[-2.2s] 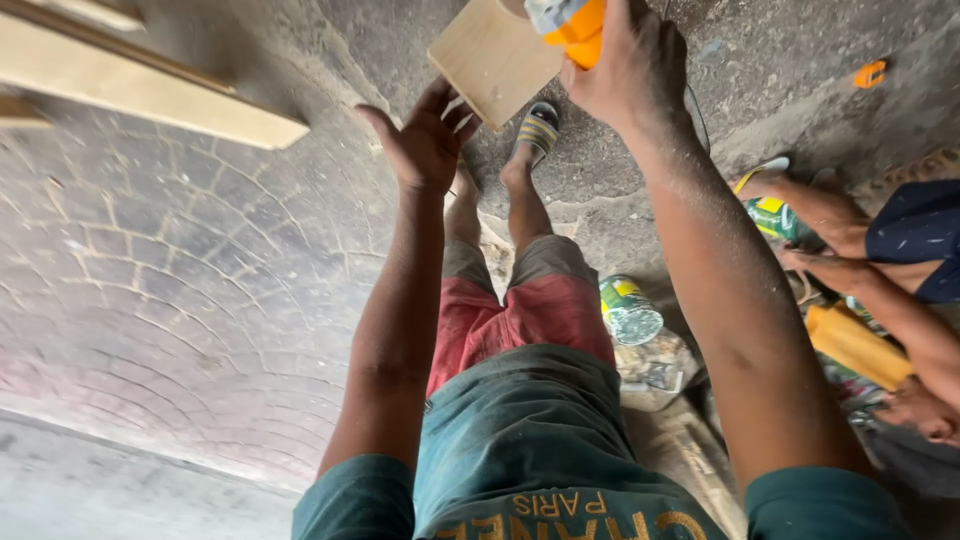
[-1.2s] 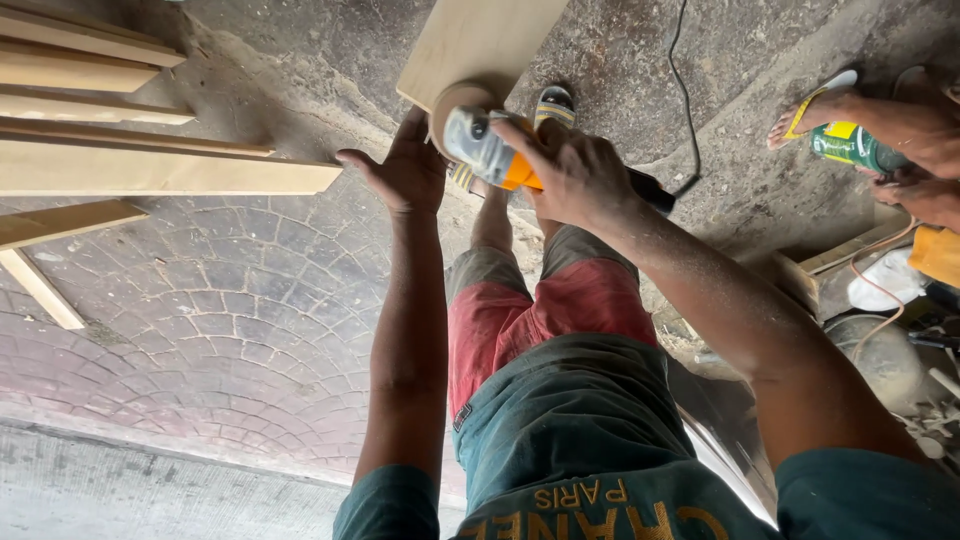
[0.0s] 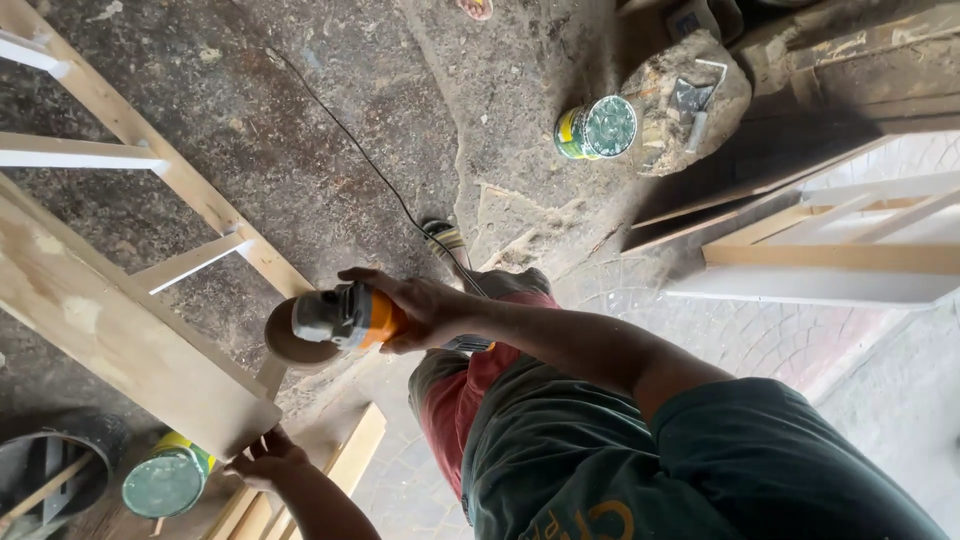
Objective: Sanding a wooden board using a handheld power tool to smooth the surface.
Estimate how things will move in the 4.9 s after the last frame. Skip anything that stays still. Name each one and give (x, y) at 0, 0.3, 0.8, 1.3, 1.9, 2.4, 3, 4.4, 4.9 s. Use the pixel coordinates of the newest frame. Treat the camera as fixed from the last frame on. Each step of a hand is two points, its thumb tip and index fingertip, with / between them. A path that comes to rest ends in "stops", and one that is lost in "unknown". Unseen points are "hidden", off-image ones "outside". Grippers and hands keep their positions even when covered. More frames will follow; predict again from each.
orange and grey angle grinder with sanding disc: (375, 318) (374, 349) (286, 383) (204, 437) (148, 384) (151, 382) (114, 341) (116, 272) (148, 304)
left hand: (219, 472)/(227, 438) (206, 535)/(222, 469) (163, 536)/(168, 475) (232, 495)/(247, 415) (234, 453)/(248, 439) (240, 440)/(254, 443) (234, 440)/(244, 439) (253, 440)/(257, 442) (240, 453)/(246, 456)
right hand: (390, 345)/(345, 275) (394, 385)/(343, 301) (309, 405)/(238, 342) (218, 449)/(151, 425) (186, 376)/(95, 391) (186, 371)/(96, 386) (160, 337)/(57, 344) (158, 272)/(52, 261) (184, 296)/(91, 318)

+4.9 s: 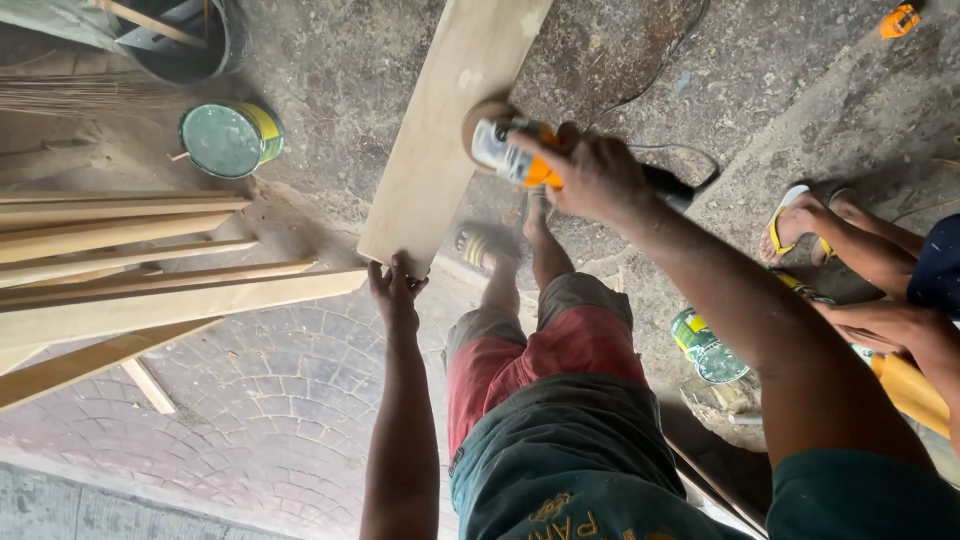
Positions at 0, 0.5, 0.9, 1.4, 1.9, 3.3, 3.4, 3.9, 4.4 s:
orange and grey angle grinder with sanding disc: (537, 162) (660, 15) (525, 204) (552, 112) (498, 172) outside (557, 8) (510, 51) outside
left hand: (393, 256)/(385, 254) (408, 262)/(405, 263) (390, 225)/(376, 210) (388, 222)/(384, 211) stops
right hand: (551, 178)/(508, 131) (635, 17)/outside (516, 223)/(505, 170) (560, 134)/(535, 64) (506, 192)/(467, 150) outside (564, 38)/outside (528, 73)/outside (635, 29)/outside

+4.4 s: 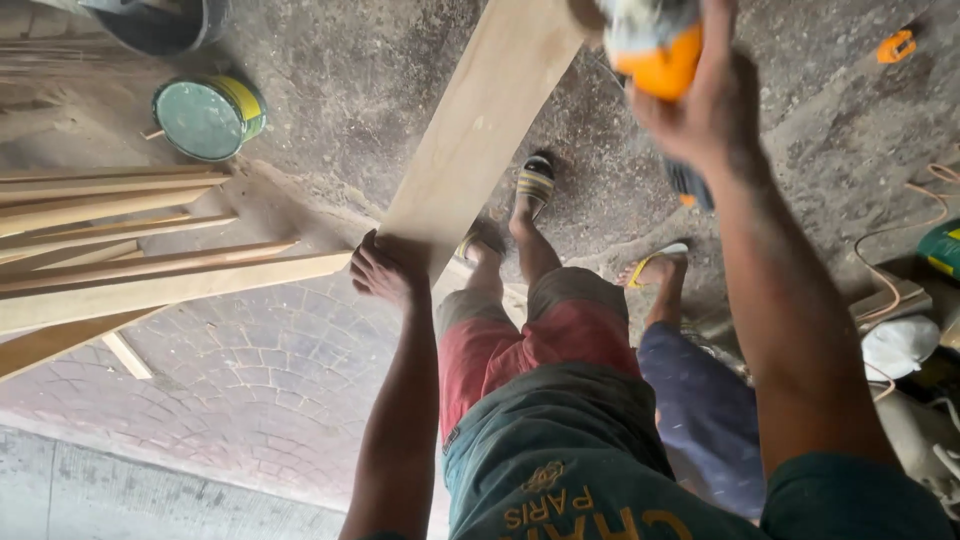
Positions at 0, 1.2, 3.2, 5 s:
orange and grey angle grinder with sanding disc: (662, 63) (775, 34) outside hidden
left hand: (376, 244)/(371, 231) (420, 157)/(396, 150) (419, 159)/(403, 157) (427, 156)/(406, 152)
right hand: (636, 102)/(687, 4) outside outside unknown

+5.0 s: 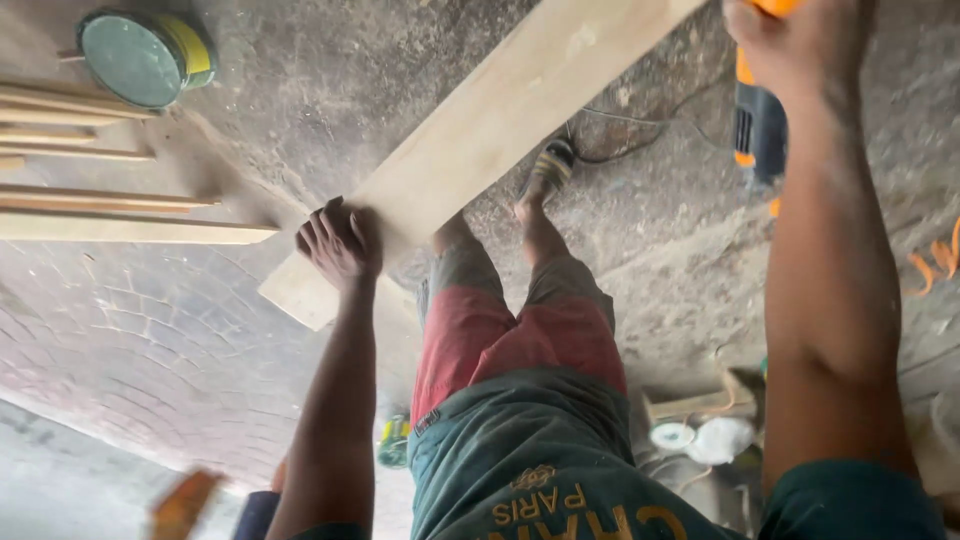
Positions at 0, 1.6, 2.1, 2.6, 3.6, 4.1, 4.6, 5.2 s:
orange and grey angle grinder with sanding disc: hidden hidden (630, 133) (745, 41) (672, 58) (617, 51) (658, 17) outside
left hand: (355, 206)/(338, 193) (442, 146)/(396, 109) (440, 145)/(394, 109) (444, 147)/(399, 111) (445, 149)/(399, 113) (434, 151)/(398, 120) (438, 148)/(400, 123) (441, 150)/(403, 126)

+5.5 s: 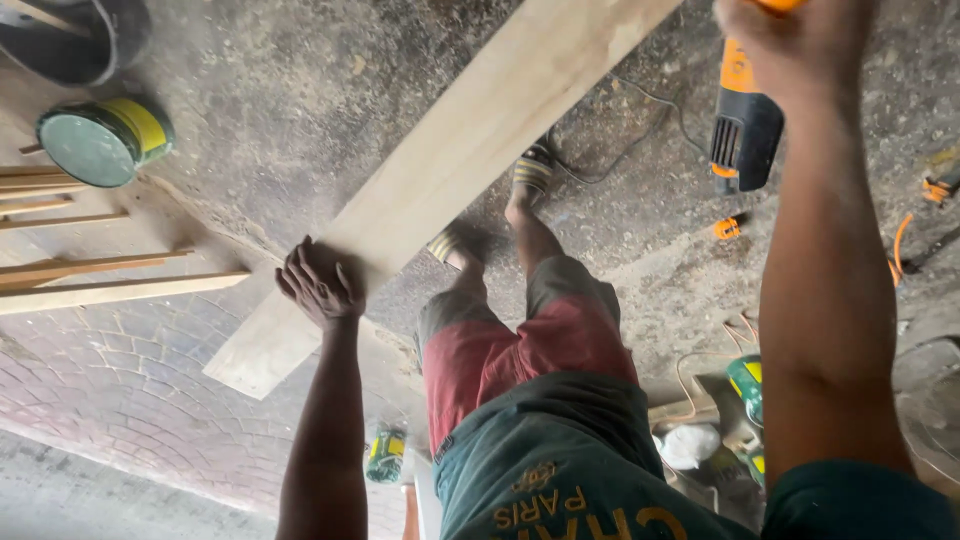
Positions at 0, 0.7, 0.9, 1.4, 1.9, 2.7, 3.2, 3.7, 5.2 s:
orange and grey angle grinder with sanding disc: (746, 60) (773, 146) (689, 153) (584, 162) (764, 28) (669, 83) (595, 121) (697, 27) (514, 121)
left hand: (337, 261)/(306, 239) (402, 140)/(377, 140) (415, 129)/(399, 136) (413, 126)/(395, 130) (406, 123)/(401, 129) (404, 127)/(404, 127) (402, 133)/(404, 127) (387, 136)/(395, 146) (373, 143)/(384, 131)
right hand: (732, 10)/outside (731, 170)/(839, 69) (662, 161)/(723, 69) (592, 189)/(578, 125) (739, 43)/outside (657, 102)/(684, 10) (599, 141)/(606, 55) (677, 59)/outside (532, 143)/(498, 65)

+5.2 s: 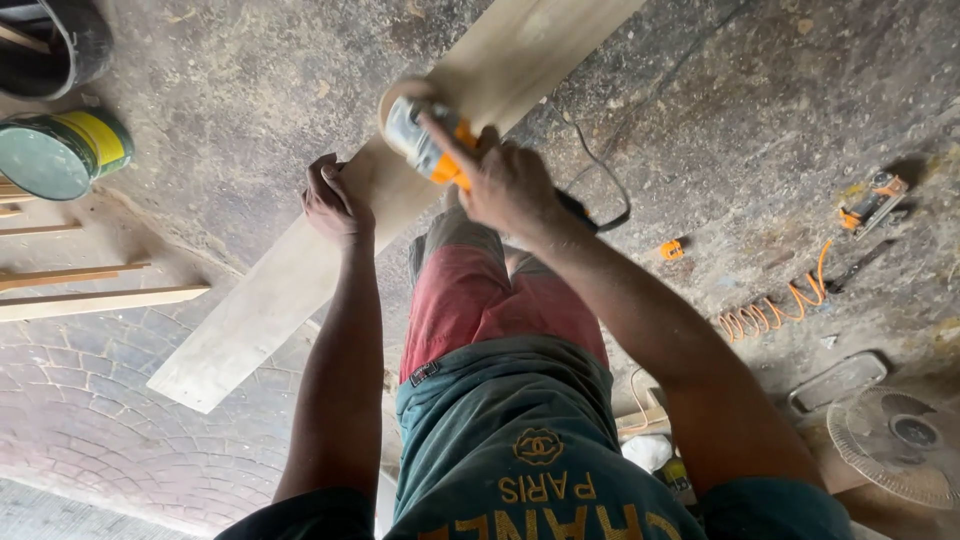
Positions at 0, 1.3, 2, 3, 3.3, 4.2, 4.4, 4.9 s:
orange and grey angle grinder with sanding disc: (449, 159) (513, 80) (535, 80) outside outside (725, 57) (672, 61) outside
left hand: (323, 171)/(335, 159) (323, 177)/(331, 169) (320, 173)/(333, 168) (342, 174)/(348, 174) (343, 166)/(351, 170) (469, 29)/(464, 26) (465, 33)/(461, 24) (464, 33)/(464, 33)
right hand: (468, 177)/(430, 112) (522, 112)/(509, 14) (544, 103)/(545, 11) outside unknown

